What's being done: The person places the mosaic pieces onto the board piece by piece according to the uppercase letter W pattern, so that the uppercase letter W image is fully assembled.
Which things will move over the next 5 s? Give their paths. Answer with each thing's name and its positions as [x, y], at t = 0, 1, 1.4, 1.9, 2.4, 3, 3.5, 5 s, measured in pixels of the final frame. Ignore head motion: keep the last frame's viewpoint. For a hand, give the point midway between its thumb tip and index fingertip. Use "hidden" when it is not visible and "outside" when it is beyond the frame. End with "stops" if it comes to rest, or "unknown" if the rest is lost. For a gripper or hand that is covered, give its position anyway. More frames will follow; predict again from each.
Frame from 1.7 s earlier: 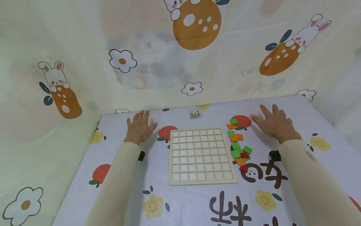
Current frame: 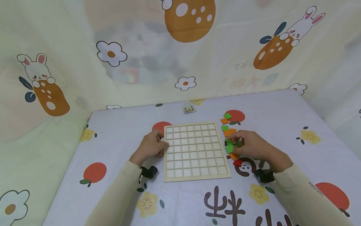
green square tile: [230, 149] [229, 149] [228, 149] [228, 149] [228, 148] [227, 149] [225, 146] [211, 138]
right hand: [233, 146] [233, 148] [232, 147] [233, 147] [232, 147] [231, 146] [229, 145] [217, 138]

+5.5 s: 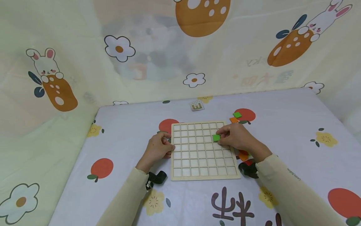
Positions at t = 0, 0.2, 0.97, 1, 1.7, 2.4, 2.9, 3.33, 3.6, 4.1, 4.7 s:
right hand: [222, 138] [222, 138] [221, 138] [221, 138] [221, 138] [221, 137] [241, 128] [244, 131] [243, 132] [241, 134] [241, 136]

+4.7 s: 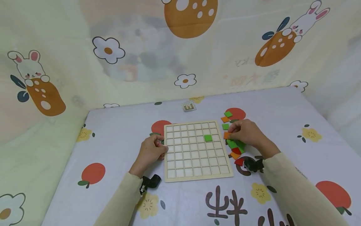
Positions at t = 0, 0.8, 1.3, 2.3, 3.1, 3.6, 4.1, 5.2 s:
orange square tile: [227, 136] [225, 133] [225, 133] [216, 140] [211, 143] stops
right hand: [232, 135] [230, 132] [230, 133] [221, 141] [216, 143] [216, 144] [215, 145] [223, 136]

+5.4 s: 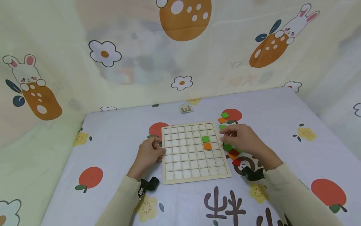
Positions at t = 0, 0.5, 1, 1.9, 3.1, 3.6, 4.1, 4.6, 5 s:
green square tile: [227, 147] [228, 145] [228, 146] [226, 145] [224, 145] [216, 147] [211, 151] stops
right hand: [226, 136] [231, 144] [231, 146] [230, 145] [227, 145] [221, 148] [217, 151] stops

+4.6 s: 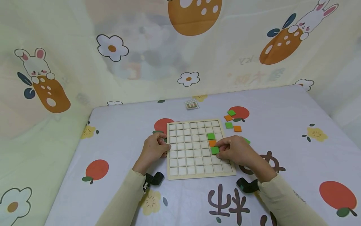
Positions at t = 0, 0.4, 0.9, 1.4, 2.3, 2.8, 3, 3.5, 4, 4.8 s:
red quarter-circle tile: hidden hidden hidden hidden hidden hidden hidden [241, 152] [241, 152] [232, 152]
right hand: [220, 150] [220, 150] [220, 150] [220, 150] [220, 149] [230, 142] [236, 144] [243, 150] [243, 151] [234, 152]

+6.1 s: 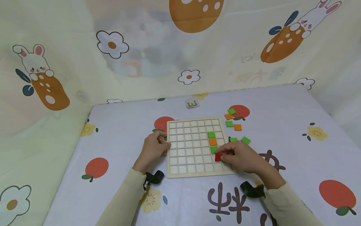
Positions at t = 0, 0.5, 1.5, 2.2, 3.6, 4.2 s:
green square tile: [246, 141] [246, 141] [246, 141] [246, 141] [245, 143] [239, 141]
right hand: [223, 154] [222, 154] [225, 151] [250, 152] [247, 143] [240, 143]

